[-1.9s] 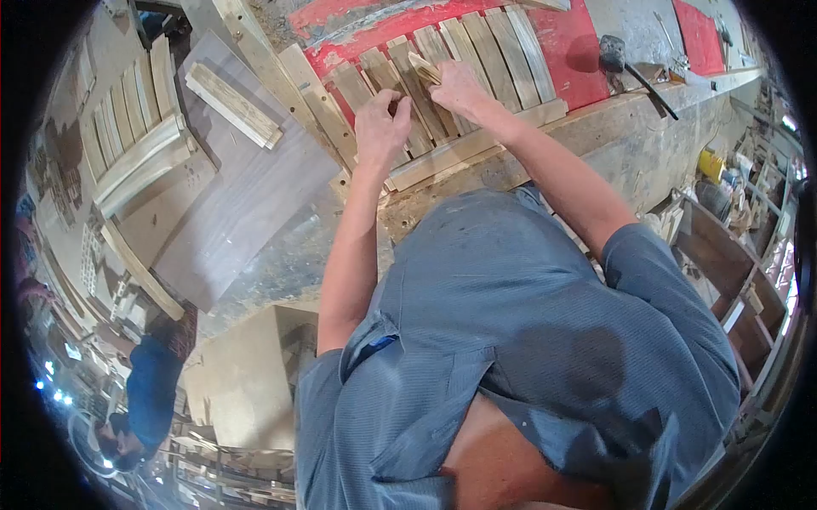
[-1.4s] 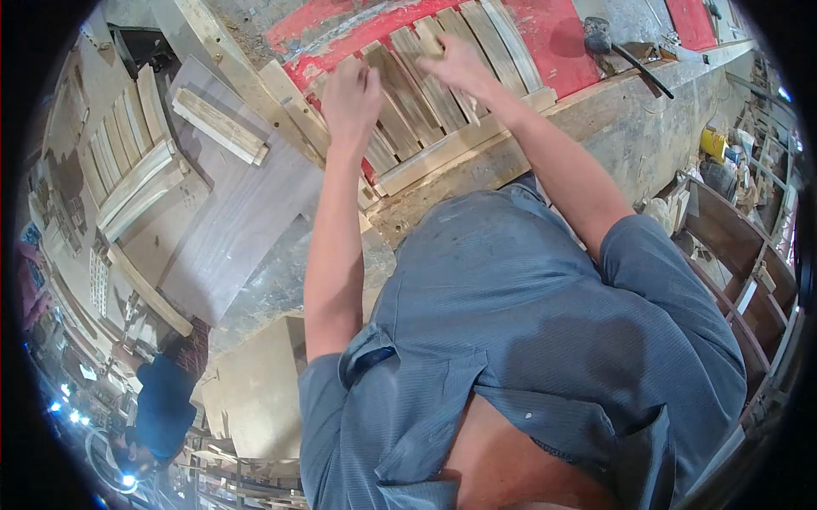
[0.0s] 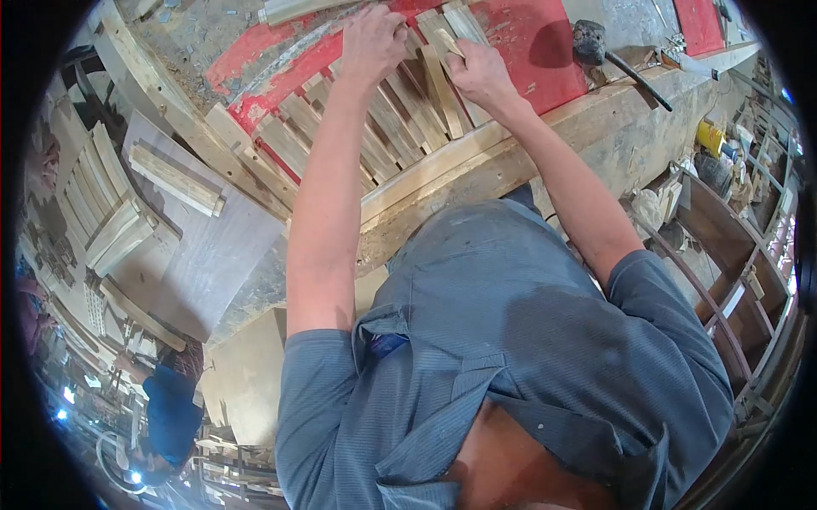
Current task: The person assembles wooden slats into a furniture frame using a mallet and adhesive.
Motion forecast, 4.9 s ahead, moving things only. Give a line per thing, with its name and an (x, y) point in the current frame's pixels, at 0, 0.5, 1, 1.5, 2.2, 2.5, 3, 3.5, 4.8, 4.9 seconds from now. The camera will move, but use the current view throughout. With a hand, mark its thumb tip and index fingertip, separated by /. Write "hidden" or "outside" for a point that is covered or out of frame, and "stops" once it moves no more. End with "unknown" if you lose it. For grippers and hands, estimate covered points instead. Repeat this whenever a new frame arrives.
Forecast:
pale slatted wooden panel: (383, 121) (391, 114) (394, 118) (407, 106) (397, 115) (383, 119) stops
curved wooden rail: (306, 5) (306, 5) (306, 5) (306, 5) (306, 5) outside (359, 30) (341, 39) stops
bundle of wooden spacer sticks: (449, 45) (441, 54) (443, 65) (500, 60) (403, 101) stops
left hand: (405, 29)/(404, 18) (425, 39)/(415, 26) (411, 37)/(394, 22) (481, 11)/(480, 4) (436, 38)/(428, 11) (434, 2)/outside (356, 37)/(344, 13) (372, 40)/(346, 24) (353, 45)/(316, 33) (354, 46)/(318, 32)
right hand: (442, 56)/(451, 61) (441, 55)/(458, 64) (443, 74)/(448, 73) (496, 50)/(501, 54) (475, 68)/(495, 69) (509, 48)/(518, 53) (610, 70)/(616, 46) (604, 61)/(604, 53) (603, 54)/(608, 32) (604, 70)/(606, 52)

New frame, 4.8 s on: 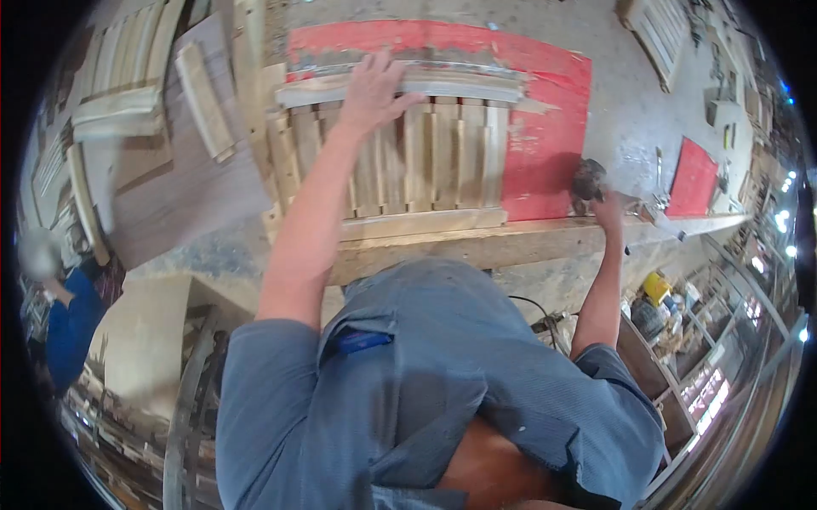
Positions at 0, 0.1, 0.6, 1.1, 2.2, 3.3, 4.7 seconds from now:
black rubber mallet: (592, 190) (593, 191) (491, 44) (530, 51) (598, 89) outside (558, 176)
pale slatted wooden panel: (398, 163) (398, 163) (398, 163) (398, 163) (398, 163) (398, 163) (477, 228)
curved wooden rail: (401, 84) (404, 83) (405, 83) (402, 87) (401, 88) (411, 91) (486, 205)
left hand: (423, 94)/(403, 66) (423, 96)/(404, 66) (419, 95)/(401, 68) (417, 94)/(397, 68) (472, 110)/(450, 73) (460, 98)/(443, 81) (407, 294)/(378, 268)
right hand: (594, 193)/(608, 177) (588, 204)/(597, 191) (539, 43)/(542, 38) (552, 51)/(549, 42) (541, 40)/(537, 28) (486, 14)/outside (556, 203)/(562, 197)

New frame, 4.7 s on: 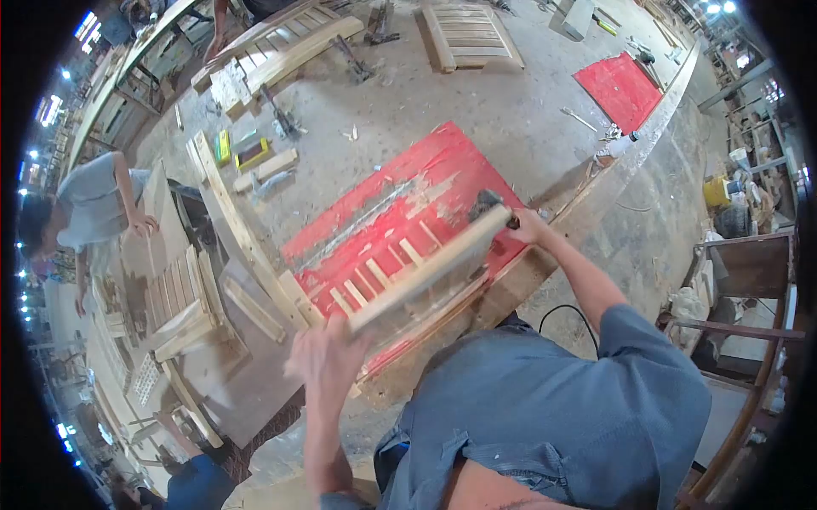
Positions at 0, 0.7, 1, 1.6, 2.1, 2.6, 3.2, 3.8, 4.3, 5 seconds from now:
pale slatted wooden panel: (428, 287) (467, 35) stops
curved wooden rail: (428, 270) (438, 45) (421, 35) stops
bundle of wooden spacer sticks: (380, 274) (380, 274) (397, 274) (387, 293) (398, 297) (277, 315) (536, 202) (471, 233) (467, 228) (225, 279)
reddish slatted wooden panel: (176, 300) hidden hidden (182, 305) (173, 315) (220, 314) (348, 280) (354, 277) (309, 314) (166, 306)
curved wooden rail: (179, 325) hidden hidden (181, 319) (181, 327) (221, 346) (481, 150) (410, 213) (410, 211) (155, 314)
left hand: (367, 334)/(340, 325) (375, 281)/(342, 275) (389, 307)/(361, 310) (181, 337)/(183, 344) (183, 348)/(180, 350) (251, 365)/(239, 365) (347, 341)/(329, 331) (329, 296)/(329, 277) (315, 288)/(322, 277) (173, 329)/(181, 329)
right hand: (509, 229)/(514, 221) (482, 80)/(476, 80) (416, 262)/(420, 227) (377, 312)/(371, 261) (384, 306)/(380, 293) (276, 334)/(268, 313) (510, 205)/(511, 197) (451, 241)/(453, 235) (455, 243)/(452, 233) (206, 315)/(203, 296)

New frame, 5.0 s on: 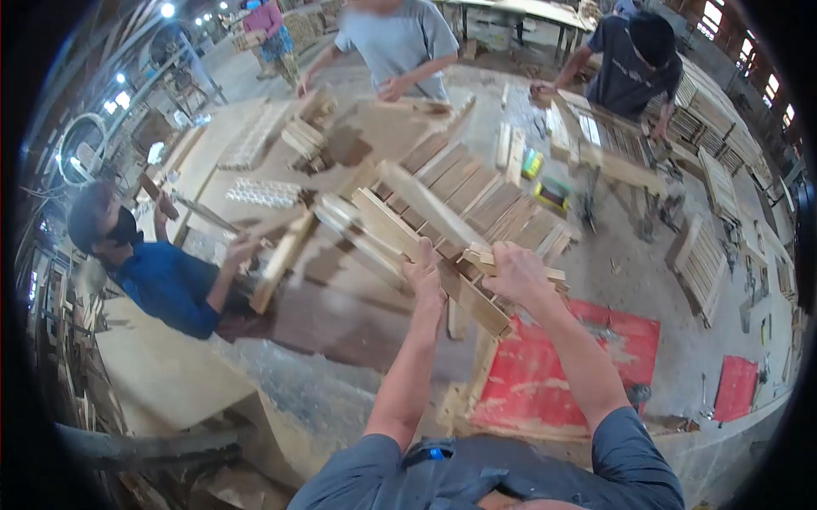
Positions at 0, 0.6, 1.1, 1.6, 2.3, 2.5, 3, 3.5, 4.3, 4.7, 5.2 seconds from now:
bundle of wooden spacer sticks: (511, 268) (492, 200) (446, 272) (461, 290) (618, 425) (625, 433) (652, 399) (671, 378) (561, 378) (537, 346) (530, 342)
reddish slatted wooden panel: (460, 223) (408, 140) (373, 110) stops
curved wooden rail: (431, 208) (402, 146) (463, 115) stops
tan slatted wooden panel: (364, 242) (364, 242) (379, 210) (379, 218) (577, 384) (585, 395) (603, 395) (572, 391) (569, 390) (563, 383) (566, 384)
curved wooden rail: (364, 227) (364, 227) (381, 244) (383, 259) (558, 401) (561, 411) (603, 379) (628, 336) stops
left hand: (428, 237)/(416, 240) (392, 141)/(378, 158) (344, 193)/(326, 190) (327, 224)/(312, 237) (525, 380)/(499, 382) (527, 393)/(502, 390) (563, 377)/(564, 358) (531, 416)/(522, 413) (526, 357)/(531, 338) (519, 350)/(529, 335) (517, 347)/(526, 334)
right hand: (490, 276)/(504, 263) (473, 206)/(485, 205) (431, 262)/(436, 267) (448, 278)/(452, 281) (610, 412)/(610, 413) (614, 424)/(616, 426) (649, 389)/(650, 388) (663, 379)/(665, 381) (556, 374)/(554, 371) (528, 352)/(533, 349) (522, 347)/(531, 345)

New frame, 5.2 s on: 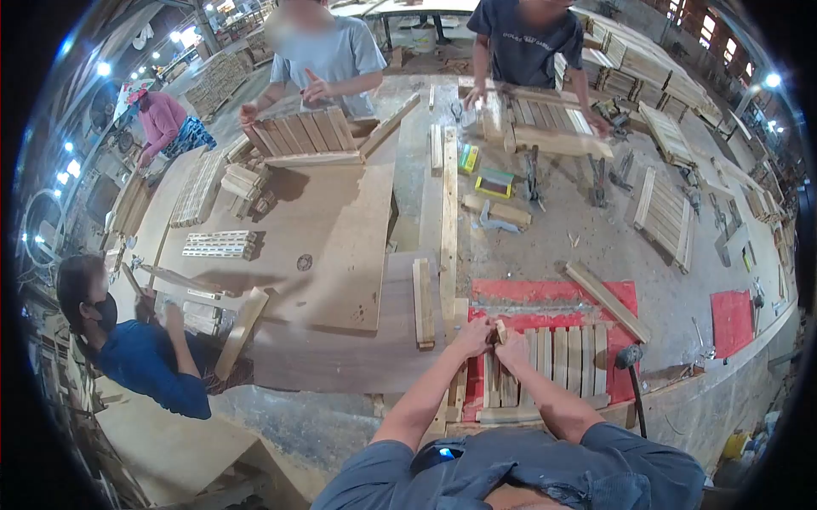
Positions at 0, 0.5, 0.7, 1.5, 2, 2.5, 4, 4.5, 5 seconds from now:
bundle of wooden spacer sticks: (502, 334) (522, 349) (514, 353) (524, 344) (561, 362) (544, 341) (578, 349) (584, 342) (596, 354)
left hand: (489, 342)/(495, 328) (504, 366)/(497, 365) (500, 363)/(498, 360) (506, 367)/(501, 368) (495, 368)/(488, 369) (525, 340)/(528, 331) (563, 330)/(566, 323) (569, 330)/(571, 325) (584, 335)/(584, 324)
right hand: (494, 341)/(503, 336) (505, 348)/(511, 343) (500, 350)/(501, 344) (518, 350)/(523, 345) (548, 351)/(547, 348) (530, 345)/(534, 339) (568, 359)/(571, 355) (577, 348)/(577, 354) (586, 352)/(593, 354)

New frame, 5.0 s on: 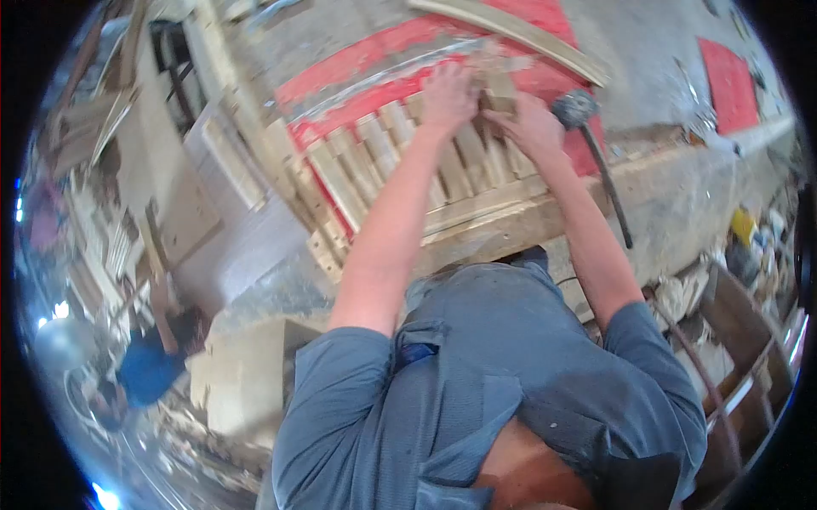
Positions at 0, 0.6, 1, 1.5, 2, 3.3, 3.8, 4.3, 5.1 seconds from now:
black rubber mallet: (582, 124) (582, 124) (582, 124) (583, 124) (417, 33) outside (444, 18) (563, 97) (663, 170)
bundle of wooden spacer sticks: (492, 127) (387, 164) stops
tan slatted wooden panel: (415, 166) (409, 170) (409, 170) (409, 170) (409, 170) (409, 170) (409, 170) (411, 170) (524, 68)
curved wooden rail: (517, 29) (481, 18) (379, 28) (380, 98) (373, 101) (370, 102) (369, 106) (387, 99) outside
left hand: (474, 90)/(467, 72) (488, 110)/(454, 64) (409, 42)/(410, 46) (413, 98)/(390, 78) (409, 96)/(381, 83) (354, 131)/(330, 107) (331, 127)/(324, 111) (338, 143)/(319, 122) (504, 46)/(419, 39)
right hand: (486, 117)/(507, 114) (543, 47)/(550, 29) (463, 163)/(466, 123) (576, 147)/(590, 136) (452, 8)/outside outside (390, 15)/(389, 1) (582, 121)/(576, 100) (623, 57)/(631, 49)

